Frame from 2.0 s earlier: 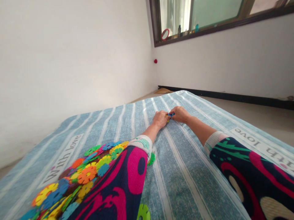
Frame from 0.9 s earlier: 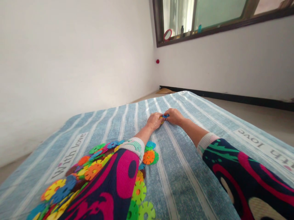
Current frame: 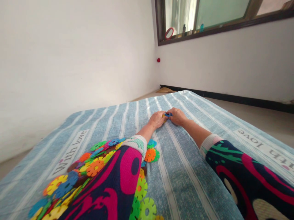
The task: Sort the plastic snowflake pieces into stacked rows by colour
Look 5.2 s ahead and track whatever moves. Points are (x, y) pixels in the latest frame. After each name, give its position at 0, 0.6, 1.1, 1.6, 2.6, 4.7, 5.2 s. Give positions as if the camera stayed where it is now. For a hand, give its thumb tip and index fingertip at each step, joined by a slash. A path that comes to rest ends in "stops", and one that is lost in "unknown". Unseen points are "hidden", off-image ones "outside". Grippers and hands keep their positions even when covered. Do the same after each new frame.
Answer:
left hand: (167, 117)/(168, 116) (161, 118)/(159, 116) (162, 120)/(160, 119) (154, 126)/(154, 123) (6, 205)/(18, 199) (44, 202)/(55, 191) (42, 205)/(54, 194)
right hand: (169, 117)/(166, 114) (173, 118)/(169, 113) (173, 121)/(169, 117) (174, 126)/(171, 128) (169, 176)/(165, 176) outside/(131, 206) outside/(133, 198)

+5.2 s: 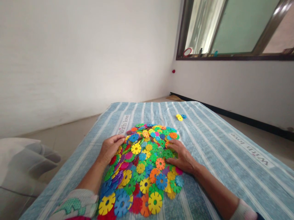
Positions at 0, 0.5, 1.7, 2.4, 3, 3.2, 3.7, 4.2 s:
right hand: (167, 160)/(166, 149) (168, 159)/(166, 153) (167, 158)/(166, 151) (163, 156)/(161, 149) (165, 159)/(161, 150) stops

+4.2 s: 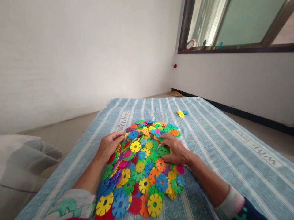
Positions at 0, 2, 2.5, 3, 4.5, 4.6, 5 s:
right hand: (164, 158)/(160, 149) (169, 117)/(170, 116) (166, 116)/(168, 115) (167, 116)/(167, 113) (177, 138)/(174, 132) stops

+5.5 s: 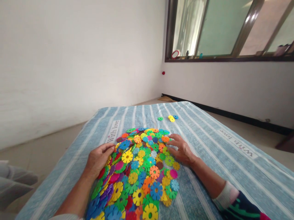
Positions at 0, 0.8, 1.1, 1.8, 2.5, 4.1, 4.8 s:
dark yellow snowflake piece: (176, 166) (176, 166) (176, 166) (176, 166) hidden (171, 171) (172, 173)
right hand: (169, 148)/(166, 145) (164, 162)/(162, 156) (164, 161)/(163, 157) (166, 156)/(165, 150) (176, 168)/(176, 163) (174, 173)/(168, 170) (172, 175)/(167, 174)

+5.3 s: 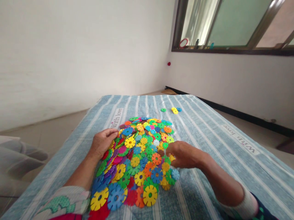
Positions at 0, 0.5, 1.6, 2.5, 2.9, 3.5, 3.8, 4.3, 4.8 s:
dark yellow snowflake piece: (172, 158) hidden (181, 148) (165, 158) (137, 165) hidden hidden hidden (136, 162)

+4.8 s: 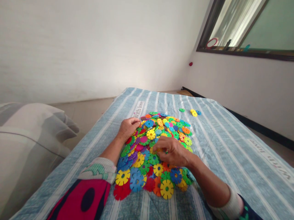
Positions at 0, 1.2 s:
dark yellow snowflake piece: (157, 151) (202, 140)
right hand: (161, 153)/(153, 154) (205, 142)/(200, 142)

